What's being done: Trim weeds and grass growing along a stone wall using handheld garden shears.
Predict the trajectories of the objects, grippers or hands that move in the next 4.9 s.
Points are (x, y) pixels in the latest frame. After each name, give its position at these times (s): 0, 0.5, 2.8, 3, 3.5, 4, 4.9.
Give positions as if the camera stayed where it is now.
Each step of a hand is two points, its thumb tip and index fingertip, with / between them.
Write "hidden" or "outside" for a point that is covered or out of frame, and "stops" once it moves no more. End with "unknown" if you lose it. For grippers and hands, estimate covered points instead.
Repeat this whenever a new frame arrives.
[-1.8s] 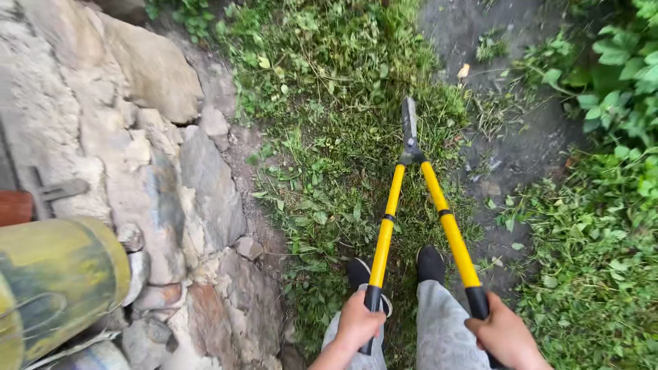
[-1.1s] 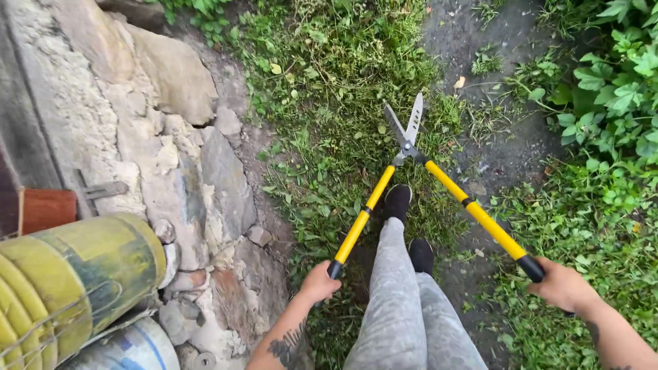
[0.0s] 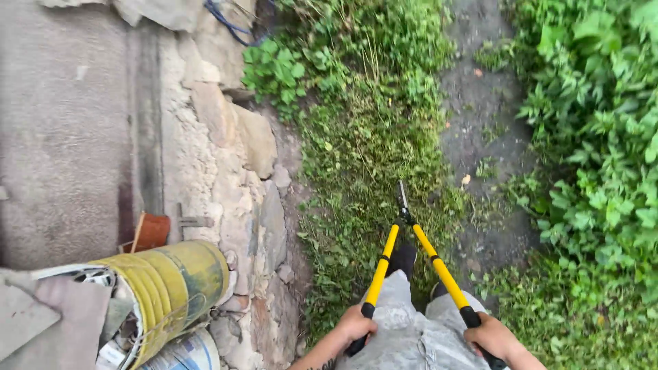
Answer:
yellow-handled garden shears: (406, 217) (408, 214) (337, 229) (326, 216) (290, 159) (269, 130) (268, 105)
left hand: (374, 325)/(369, 322) (381, 351)/(375, 345) (364, 369)/(355, 359) (333, 350)/(327, 342) (309, 263)/(304, 259) (282, 212)/(280, 214) (274, 192)/(273, 191)
right hand: (467, 332)/(470, 327) (555, 304)/(545, 286) (457, 253)/(478, 244) (440, 247)/(466, 240) (386, 179)/(403, 175) (344, 136)/(362, 135) (358, 108)/(362, 102)

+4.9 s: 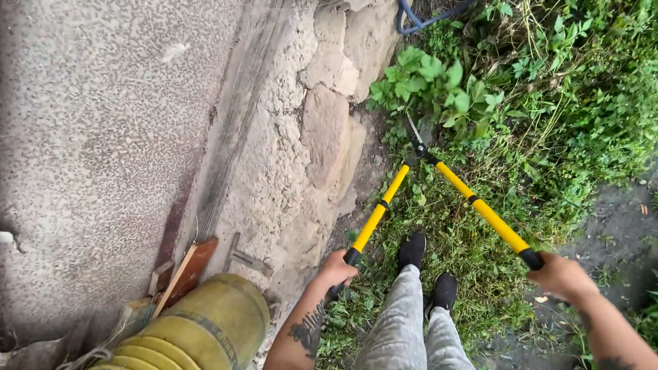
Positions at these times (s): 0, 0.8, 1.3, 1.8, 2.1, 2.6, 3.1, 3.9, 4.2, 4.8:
yellow-handled garden shears: (421, 153) (417, 148) (412, 111) (416, 135) (453, 210) (460, 272) (479, 270) (491, 180) (469, 194) (440, 218)
left hand: (355, 272)/(352, 263) (373, 280)/(370, 270) (406, 247)/(402, 242) (427, 271)/(425, 270) (402, 339)/(397, 332) outside outside/(344, 368) (386, 270)/(379, 266) (405, 328)/(398, 324) (344, 311)/(338, 304)
right hand: (527, 276)/(532, 262) (524, 263)/(528, 250) (559, 143)/(561, 137) (504, 249)/(522, 237) (495, 363)/(511, 351) outside outside (507, 322)/(514, 317) (464, 350)/(471, 346) (530, 352)/(535, 345)

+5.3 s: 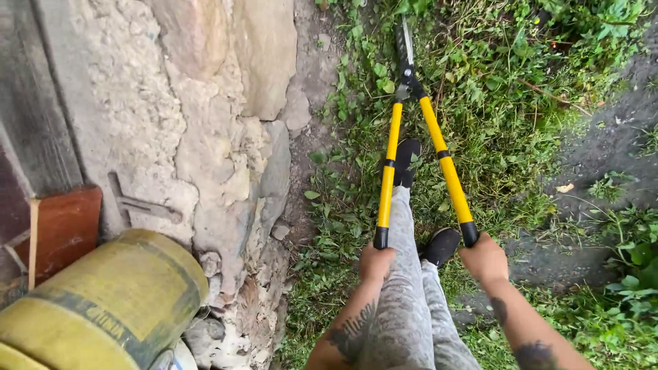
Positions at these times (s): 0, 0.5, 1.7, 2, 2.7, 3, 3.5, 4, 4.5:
yellow-handled garden shears: (408, 80) (413, 162) (377, 138) (388, 159) (478, 293) (560, 354) outside outside outside
left hand: (391, 252)/(387, 250) (378, 338)/(372, 331) (362, 275)/(357, 273) (388, 306)/(382, 301) outside outside outside outside outside
right hand: (465, 249)/(476, 242) (476, 343)/(486, 337) (482, 255)/(493, 243) (453, 298)/(466, 291) outside outside outside outside outside

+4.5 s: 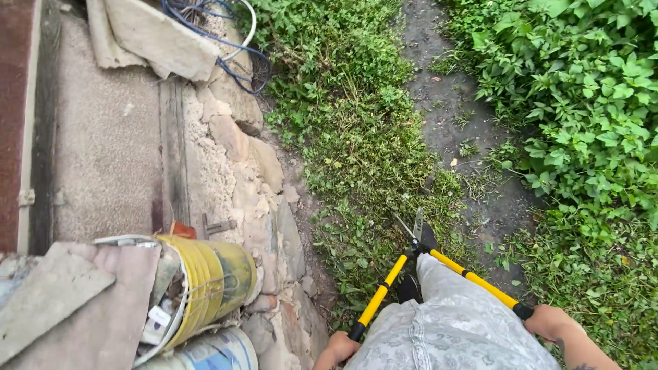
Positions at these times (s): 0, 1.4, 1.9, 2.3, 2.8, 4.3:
yellow-handled garden shears: (416, 246) (421, 197) (387, 163) (378, 148) (372, 143) (398, 162)
left hand: (360, 348)/(353, 346) (390, 309)/(383, 306) (368, 251)/(360, 254) (361, 234)/(354, 236) (353, 223)/(348, 223) (345, 237)/(341, 236)
right hand: (528, 330)/(534, 334) (553, 271)/(560, 266) (481, 212)/(488, 207) (467, 188)/(470, 180) (450, 181)/(451, 176) (495, 186)/(492, 174)

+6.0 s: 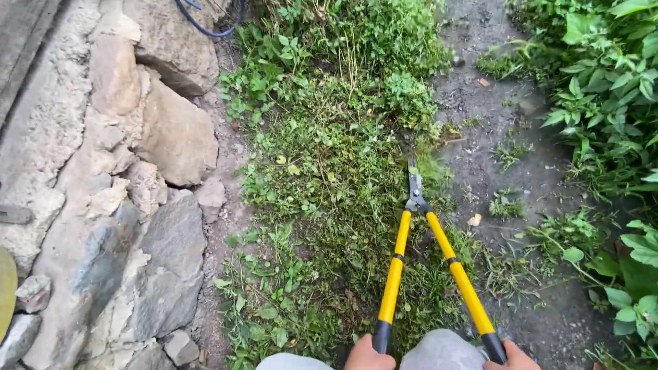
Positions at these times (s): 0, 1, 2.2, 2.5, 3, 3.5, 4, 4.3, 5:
yellow-handled garden shears: (416, 199) (412, 172) (404, 122) (399, 122) (374, 115) (382, 68) (399, 58) (397, 50) (379, 52)
right hand: (485, 360)/(494, 342) (539, 340)/(539, 309) (497, 235)/(502, 224) (448, 254)/(460, 241) (574, 278)/(576, 244) (588, 246)/(595, 234) (540, 171)/(549, 163) (494, 159)/(502, 153) (421, 172)/(440, 168)

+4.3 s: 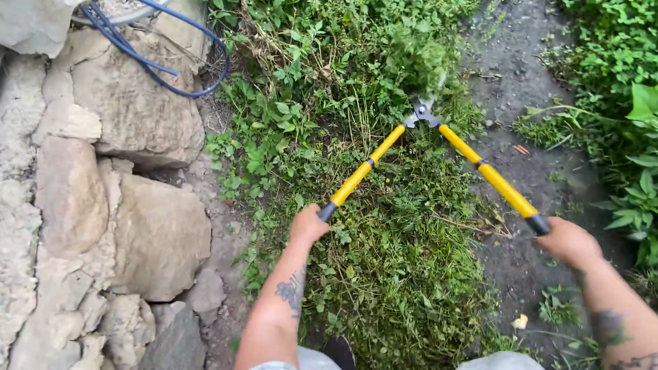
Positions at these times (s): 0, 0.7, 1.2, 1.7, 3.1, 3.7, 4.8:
yellow-handled garden shears: (423, 113) (402, 121) (411, 109) (407, 110) (387, 153) (386, 145) (286, 166)
left hand: (328, 231)/(325, 220) (378, 278)/(368, 270) (378, 263)/(363, 248) (376, 269)/(364, 251) (293, 293)/(291, 282) (357, 298)/(348, 288) (220, 353)/(219, 341)
right hand: (531, 247)/(538, 237) (452, 268)/(472, 259) (454, 260)/(477, 252) (453, 257)/(484, 250) (544, 297)/(541, 268) (441, 296)/(455, 285) (464, 266)/(462, 246)

